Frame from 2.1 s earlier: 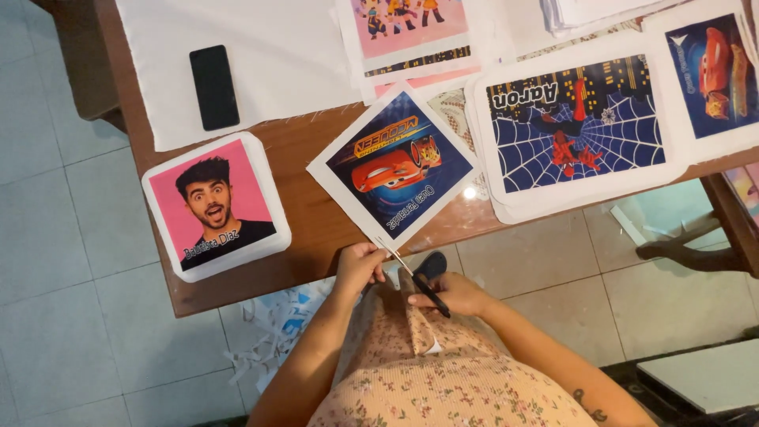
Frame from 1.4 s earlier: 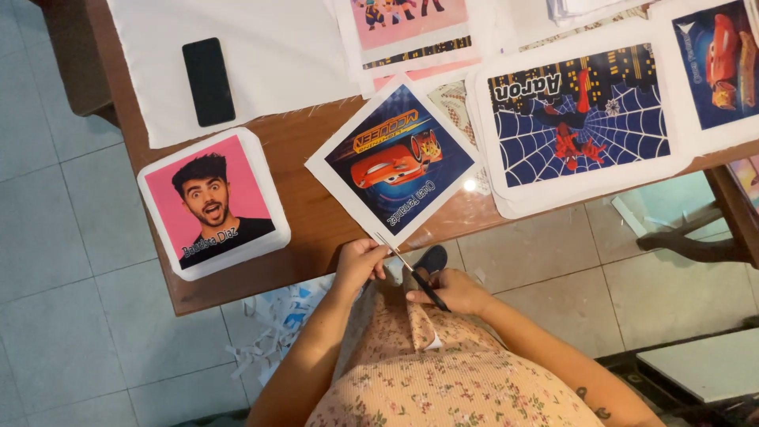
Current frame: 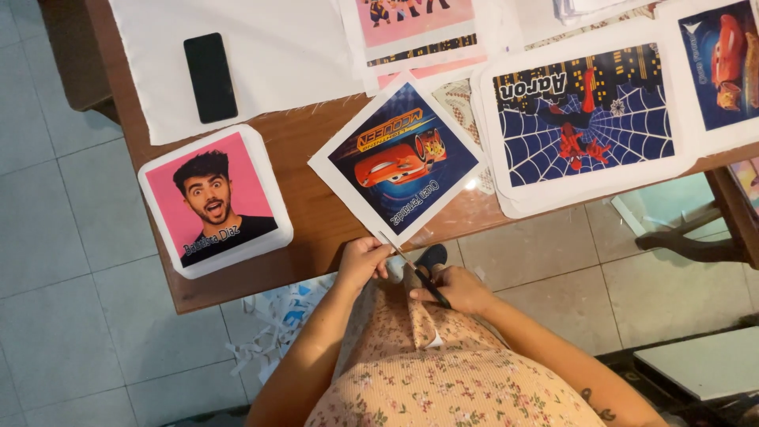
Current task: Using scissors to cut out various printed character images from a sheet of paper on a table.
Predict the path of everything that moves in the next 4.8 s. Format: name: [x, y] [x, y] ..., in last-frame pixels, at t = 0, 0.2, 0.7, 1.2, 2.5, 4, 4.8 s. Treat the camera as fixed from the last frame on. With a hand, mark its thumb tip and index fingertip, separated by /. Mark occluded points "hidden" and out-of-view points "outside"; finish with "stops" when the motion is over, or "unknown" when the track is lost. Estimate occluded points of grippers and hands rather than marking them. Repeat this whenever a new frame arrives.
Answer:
black-handled scissors: [419, 273] [419, 274] [417, 271] [412, 269] [395, 256] [380, 245] [372, 240]
left hand: [391, 249]/[391, 254] [391, 248]/[390, 254] [393, 250]/[391, 256] [392, 253]/[393, 257] [391, 260]/[395, 259] [386, 264]/[382, 276] [385, 268]/[383, 277]
right hand: [409, 296]/[433, 301] [413, 297]/[440, 302] [400, 295]/[431, 303] [397, 294]/[425, 299] [398, 280]/[404, 283] [391, 271]/[389, 276] [383, 261]/[383, 264]

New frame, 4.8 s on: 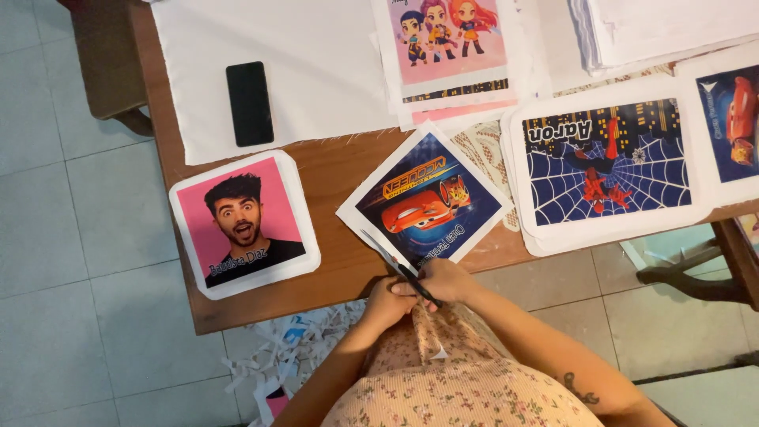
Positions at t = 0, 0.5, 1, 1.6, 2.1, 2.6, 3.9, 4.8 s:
black-handled scissors: [402, 270] [398, 267] [395, 262] [388, 257] [384, 253] [378, 250] [365, 240] [402, 235]
thin white trimmed strip: hidden hidden [389, 266] [385, 261] [381, 259] [380, 259] [404, 276] [350, 292]
left hand: [412, 298]/[410, 308] [416, 298]/[413, 308] [422, 297]/[423, 299] [422, 294]/[415, 300] [418, 293]/[411, 300] [418, 297]/[409, 304] [417, 300]/[415, 300] [319, 344]/[326, 353]
right hand: [414, 293]/[412, 295] [409, 293]/[413, 296] [408, 284]/[410, 292] [401, 276]/[406, 280] [396, 270]/[399, 274] [385, 269]/[392, 272] [365, 257]/[387, 259] [409, 260]/[424, 255]

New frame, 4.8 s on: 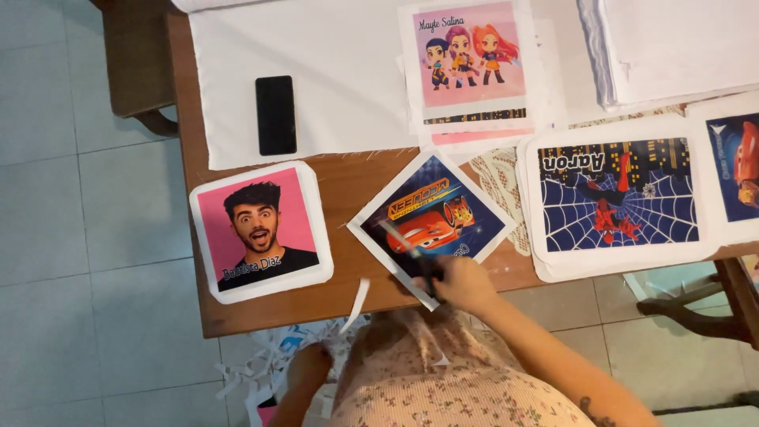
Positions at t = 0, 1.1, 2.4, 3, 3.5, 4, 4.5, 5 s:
black-handled scissors: [415, 253] [457, 180] [431, 324] [431, 326] [432, 327] [433, 326] stops
blue Lightning McQueen print: [432, 225] [437, 222] [441, 215] stops
left hand: [323, 356]/[329, 365] [390, 296]/[386, 278] [406, 287]/[399, 287] [410, 293]/[407, 290] [411, 293]/[409, 293] [410, 292]/[409, 291] [411, 294]/[410, 293] [412, 299]/[412, 298]
right hand: [421, 278]/[436, 274] [457, 205]/[474, 181] [419, 345]/[435, 354] [420, 346]/[438, 358] [418, 348]/[436, 364] [416, 346]/[437, 359] [417, 344]/[437, 357] [413, 340]/[434, 353]

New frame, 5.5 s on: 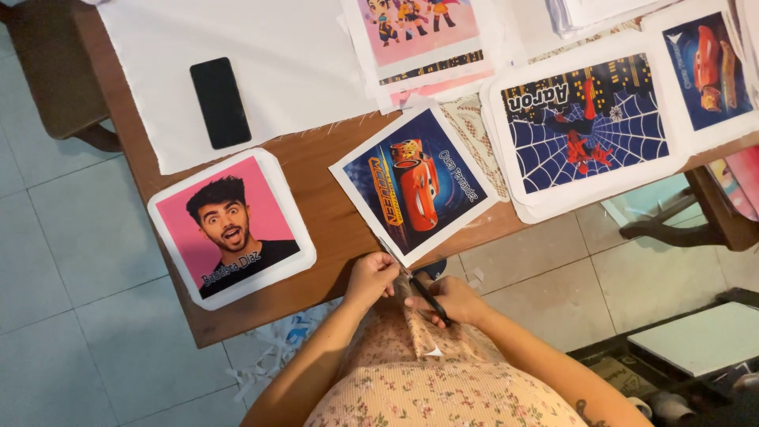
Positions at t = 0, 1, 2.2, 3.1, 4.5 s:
black-handled scissors: [417, 285] [411, 277] [406, 279] [402, 276] [397, 272]
left hand: [399, 269]/[399, 268] [402, 268]/[401, 272] [387, 258]/[385, 257] [387, 260]/[388, 260] [389, 265]/[391, 265]
right hand: [403, 307]/[427, 314] [392, 297]/[418, 303] [388, 300]/[414, 306] [381, 294]/[408, 301] [389, 295]/[404, 301]

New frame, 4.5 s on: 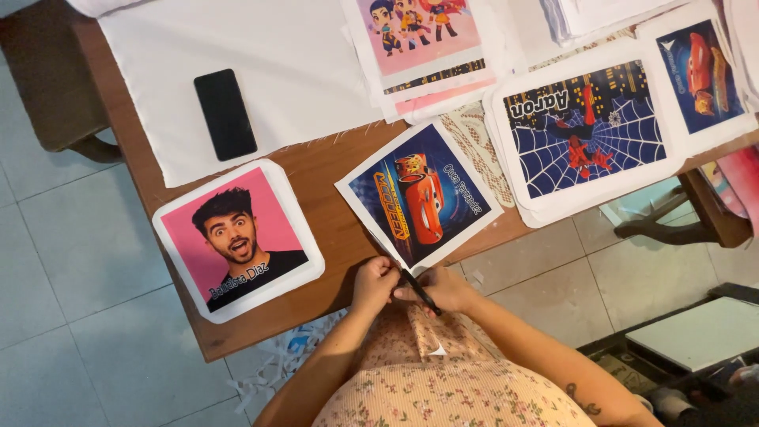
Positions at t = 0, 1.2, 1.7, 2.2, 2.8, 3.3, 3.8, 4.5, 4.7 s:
black-handled scissors: [409, 278] [401, 270] [398, 262] [392, 257] [388, 254] [385, 252] [379, 246] [373, 239] [370, 235]
left hand: [398, 271]/[400, 271] [396, 272]/[398, 271] [395, 274]/[398, 271] [394, 286]/[396, 273] [397, 278]/[397, 271] stops
right hand: [402, 301]/[417, 307] [402, 293]/[407, 299] [401, 286]/[404, 294] [397, 285]/[399, 289] [391, 279]/[393, 287] [391, 271]/[389, 280] [381, 270]/[385, 275] [378, 257]/[383, 269] [374, 252]/[380, 266]

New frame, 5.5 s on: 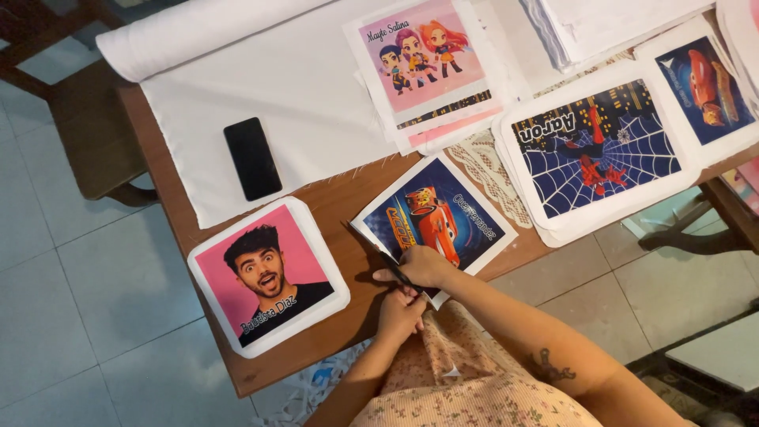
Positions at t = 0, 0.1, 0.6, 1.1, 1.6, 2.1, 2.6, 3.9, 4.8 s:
black-handled scissors: [384, 257] [382, 254] [378, 251] [374, 243] [479, 243] [553, 273] [615, 293] [534, 260] [574, 243]
blue Lightning McQueen print: [434, 227] [433, 226] [432, 226] [433, 225] [435, 228] [441, 235] [456, 240] [492, 275] [547, 280]
left hand: [423, 299]/[419, 303] [425, 299]/[422, 304] [425, 300]/[426, 301] [427, 302]/[426, 301] [328, 399]/[325, 384] [432, 225]/[423, 214] [451, 191]/[443, 185] [498, 249]/[507, 251] [552, 256]/[555, 259]
right hand: [381, 274]/[402, 280] [376, 273]/[397, 280] [376, 270]/[392, 278] [379, 261]/[389, 268] [466, 257]/[479, 272] [539, 286]/[546, 300] [598, 305]/[603, 318] [534, 308]/[561, 276] [588, 283]/[618, 246]

